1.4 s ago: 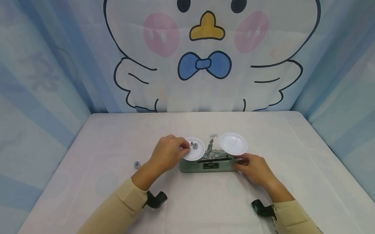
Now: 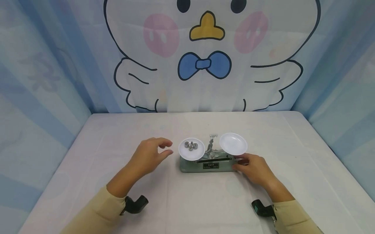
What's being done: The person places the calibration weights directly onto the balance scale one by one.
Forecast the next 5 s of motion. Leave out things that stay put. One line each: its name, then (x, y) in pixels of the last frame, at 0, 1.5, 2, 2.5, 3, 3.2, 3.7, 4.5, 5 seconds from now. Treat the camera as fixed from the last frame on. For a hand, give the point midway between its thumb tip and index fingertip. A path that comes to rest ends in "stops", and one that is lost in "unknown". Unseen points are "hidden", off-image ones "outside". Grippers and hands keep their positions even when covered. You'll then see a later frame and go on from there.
large silver calibration weight: (137, 165) (137, 165) (138, 164) (138, 164) (141, 160) (148, 156) (174, 141) (203, 136) (223, 135)
left hand: (173, 148) (138, 165) (142, 165) (142, 165) (147, 160) (153, 156) (177, 143) (207, 137) (226, 135)

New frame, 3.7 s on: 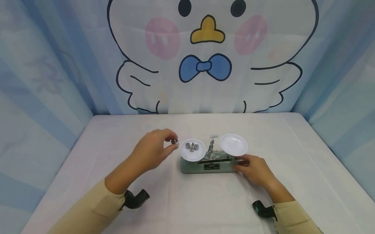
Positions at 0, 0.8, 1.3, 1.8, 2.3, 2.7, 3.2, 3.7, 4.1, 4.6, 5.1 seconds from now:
large silver calibration weight: (175, 142) (204, 137) (223, 136) (233, 139) (237, 141) (236, 141) stops
left hand: (178, 144) (208, 138) (226, 136) (235, 138) (240, 140) (238, 141) (238, 141) (238, 140) (236, 140) (224, 140) (206, 140)

